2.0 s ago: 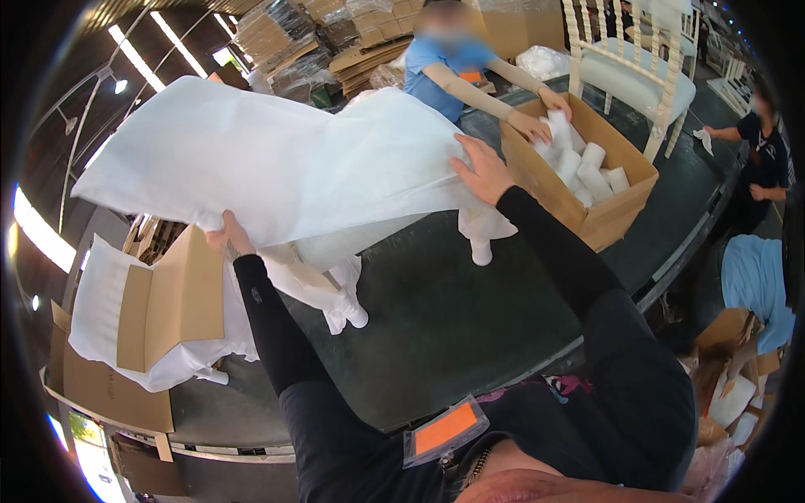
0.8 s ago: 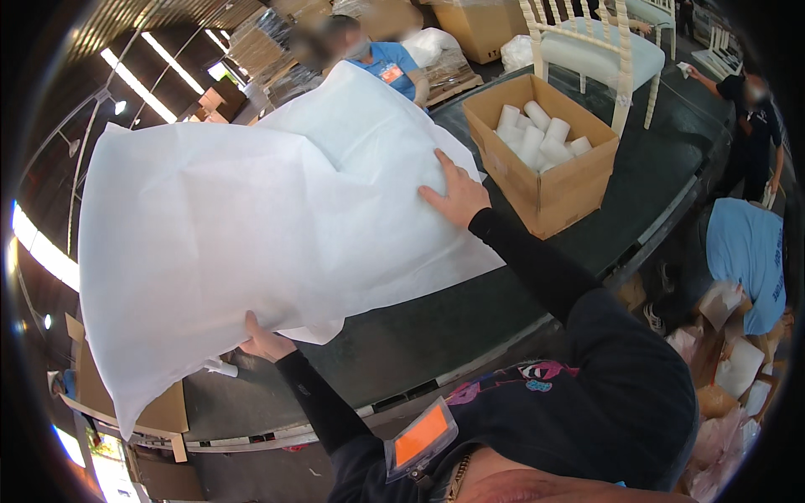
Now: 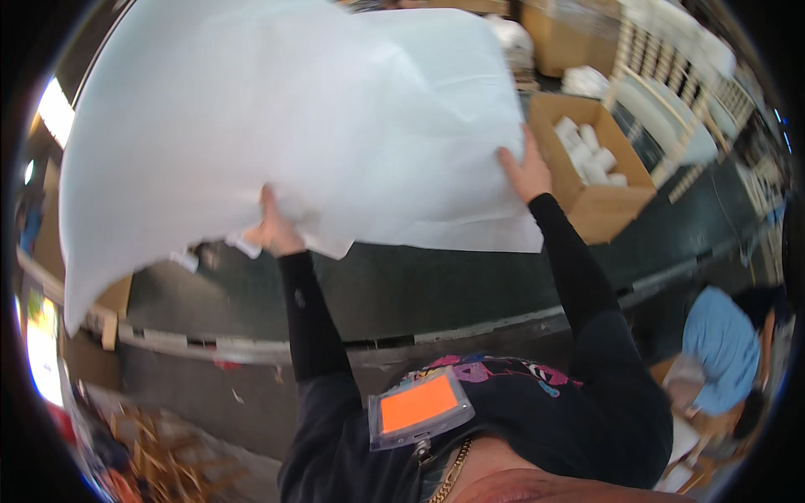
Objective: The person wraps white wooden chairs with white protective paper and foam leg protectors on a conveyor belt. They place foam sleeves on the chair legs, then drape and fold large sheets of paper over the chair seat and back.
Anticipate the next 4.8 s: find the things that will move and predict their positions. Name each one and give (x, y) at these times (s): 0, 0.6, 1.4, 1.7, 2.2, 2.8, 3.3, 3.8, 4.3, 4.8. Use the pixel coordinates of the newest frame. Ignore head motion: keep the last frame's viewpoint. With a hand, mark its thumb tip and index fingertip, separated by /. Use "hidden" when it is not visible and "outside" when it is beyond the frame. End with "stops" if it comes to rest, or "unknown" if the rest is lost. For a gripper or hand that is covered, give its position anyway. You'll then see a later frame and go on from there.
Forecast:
white chair with wrapped legs: (323, 222) (323, 222) (323, 222) (323, 222) (323, 222) (323, 222) (323, 222) (350, 126) (342, 112) (340, 72)
white protective cover sheet: (308, 132) (314, 129) (314, 104) (311, 107) (376, 150) (411, 174) (354, 92) (364, 60) (356, 52) (363, 14)
left hand: (272, 182)/(266, 184) (269, 166)/(265, 168) (264, 156)/(260, 156) (264, 152)/(256, 152) (258, 155)/(247, 163) (247, 137)/(235, 141) (273, 98)/(253, 99) (243, 50)/(244, 49) outside/(172, 21) (260, 104)/(265, 106)
right hand: (506, 150)/(533, 125) (481, 128)/(493, 98) (470, 123)/(485, 96) (471, 119)/(483, 92) (467, 114)/(482, 87) (471, 102)/(487, 78) (454, 172)/(464, 156) (441, 123)/(435, 114) (435, 95)/(436, 92) outside

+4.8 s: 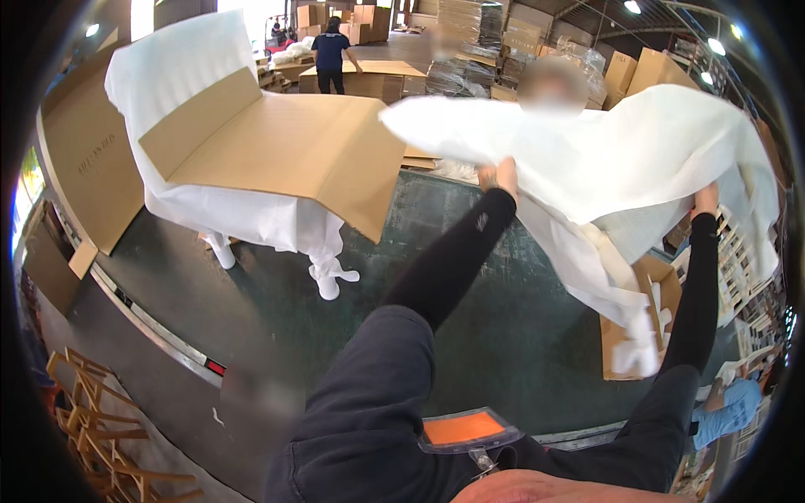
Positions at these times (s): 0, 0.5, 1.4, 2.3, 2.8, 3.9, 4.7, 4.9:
white chair with wrapped legs: (610, 214) (494, 126) (288, 124) (265, 135) stops
white protective cover sheet: (604, 151) (462, 104) (362, 98) (363, 167) stops
cardboard box of foam sleeves: (635, 321) (635, 321) (635, 321) (635, 321) (635, 321) (604, 319) (548, 328) (543, 327)
white spindle-back chair: (729, 277) (729, 277) (729, 277) (729, 277) (729, 277) (729, 277) (719, 306) (714, 305)
left hand: (516, 177)/(502, 177) (416, 199)/(427, 192) (325, 241)/(354, 231) (371, 404)/(361, 416) (520, 421)/(510, 425) (634, 365)/(633, 356) (588, 388)/(587, 382) (586, 391)/(584, 386)
right hand: (696, 172)/(696, 172) outside (210, 153)/(217, 130) (454, 467)/(462, 458) outside (647, 446)/(648, 439) (717, 288)/(716, 286) (708, 288)/(708, 283)

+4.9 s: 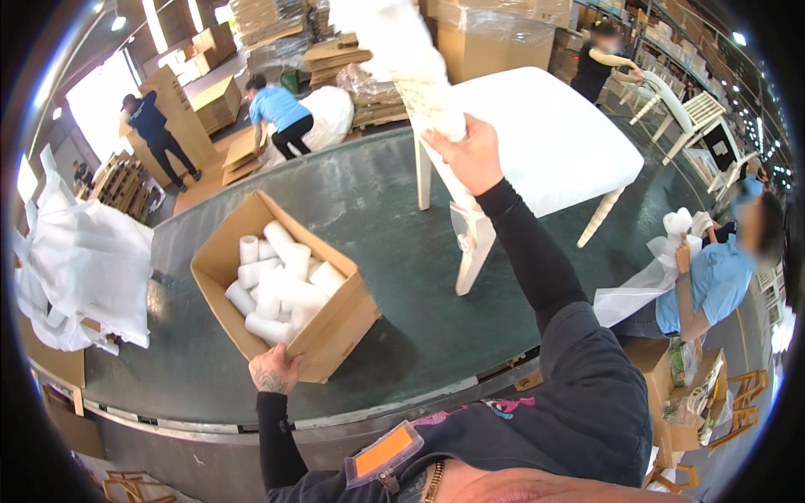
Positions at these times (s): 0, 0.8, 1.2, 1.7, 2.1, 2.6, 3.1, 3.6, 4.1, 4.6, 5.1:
cardboard box of foam sleeves: (284, 287) (269, 281) (263, 292) (253, 308) (259, 320) (239, 329) (222, 321) (236, 319) (255, 325) (248, 335) (239, 328)
white spindle-back chair: (516, 145) (390, 151) stops
left hand: (300, 359)/(285, 356) (264, 364)/(251, 361) (252, 365)/(238, 361) (264, 373)/(248, 355) (290, 376)/(268, 370) (278, 369)/(256, 363) (265, 371)/(246, 365) (263, 373)/(244, 361) (282, 372)/(270, 362) (258, 380)/(242, 369) (253, 377)/(235, 365)
right hand: (431, 131)/(438, 121) (270, 123)/(281, 116) (324, 180)/(338, 145) (499, 365)/(508, 347) (471, 350)/(475, 322) (474, 366)/(474, 332) (462, 380)/(473, 349) (456, 387)/(473, 354) (468, 364)/(474, 340) (479, 365)/(479, 333) (482, 361)/(482, 334)

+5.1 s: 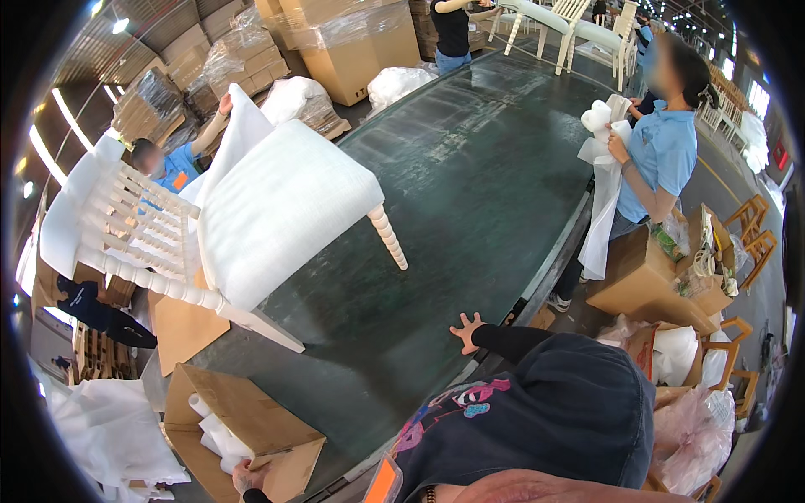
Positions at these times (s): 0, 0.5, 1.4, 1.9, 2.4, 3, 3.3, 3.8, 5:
cardboard box of foam sleeves: (239, 431) (236, 431) (237, 434) (234, 441) (223, 441) (221, 450) (220, 447) (217, 451) (220, 435)
white protective cover sheet: (233, 138) (233, 138) (233, 138) (233, 138) (233, 138) (233, 138) (233, 138) (233, 138) (120, 184)
left hand: (271, 466)/(254, 463) (270, 467)/(252, 466) (270, 467)/(252, 466) (270, 468)/(251, 467) (271, 466)/(255, 466) (272, 464)/(256, 465) (274, 463)/(258, 463) (273, 463)/(256, 463) (70, 283)/(46, 294)
right hand: (463, 355)/(451, 329) (448, 367)/(451, 338) (443, 365)/(450, 344) (442, 369)/(453, 346) (443, 370)/(454, 341) (442, 370)/(449, 330) (443, 368)/(450, 326) (442, 367)/(451, 326) (142, 111)/(144, 53)

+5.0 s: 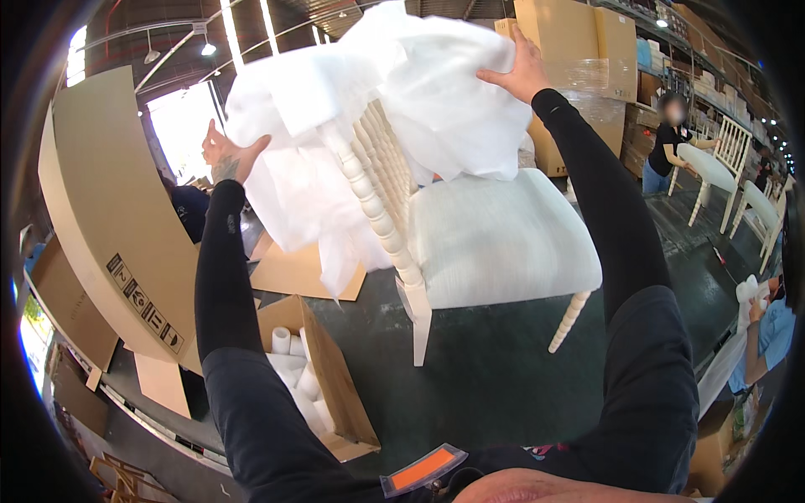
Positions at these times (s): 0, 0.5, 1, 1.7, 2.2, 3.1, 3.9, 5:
white protective cover sheet: (377, 107) (372, 113) (368, 134) (358, 121) (435, 172) (455, 282) (429, 245) (386, 179)
left hand: (263, 139)/(219, 124) (230, 124)/(220, 126) (203, 117)/(198, 127) (187, 198)/(186, 203) (336, 292)/(326, 292) (533, 341)/(518, 330) (541, 373)/(537, 371) (257, 192)/(240, 205)
right hand: (478, 66)/(507, 24) (491, 64)/(500, 36) (467, 2)/(466, 1) (507, 62)/(498, 33) (617, 191)/(614, 178) (595, 394)/(598, 387) (624, 291)/(625, 294) (618, 341)/(619, 344)

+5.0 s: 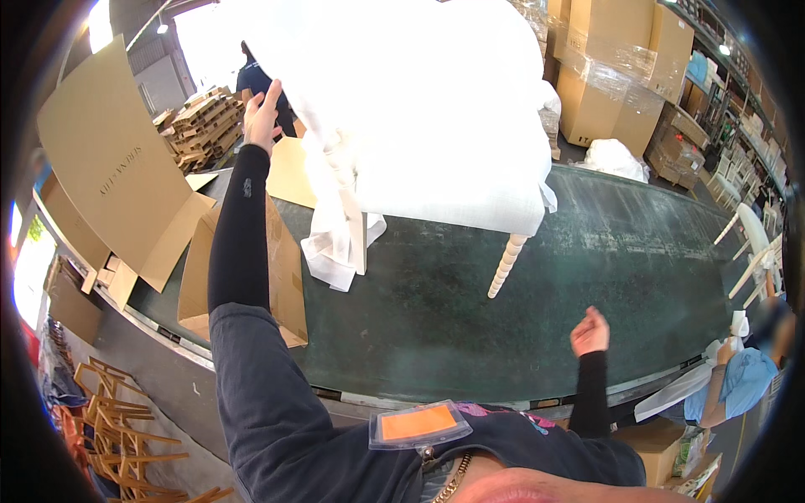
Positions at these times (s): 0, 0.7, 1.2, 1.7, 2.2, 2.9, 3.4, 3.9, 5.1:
white protective cover sheet: (402, 88) (366, 72) (343, 52) (364, 32) (374, 4) (338, 22) (358, 38) (427, 52) (351, 40)
left hand: (278, 79)/(261, 93) (278, 41)/(259, 53) (212, 26)/(210, 45) outside (230, 54)/(198, 69) (359, 72)/(366, 53) (360, 41)/(354, 14) outside (259, 43)/(235, 14)
right hand: (594, 306)/(594, 310) (530, 351)/(527, 349) (518, 370)/(516, 370) (500, 268)/(532, 240) (437, 85)/(452, 62) (452, 65)/(469, 57) (472, 179)/(493, 152) (466, 174)/(489, 152) outside

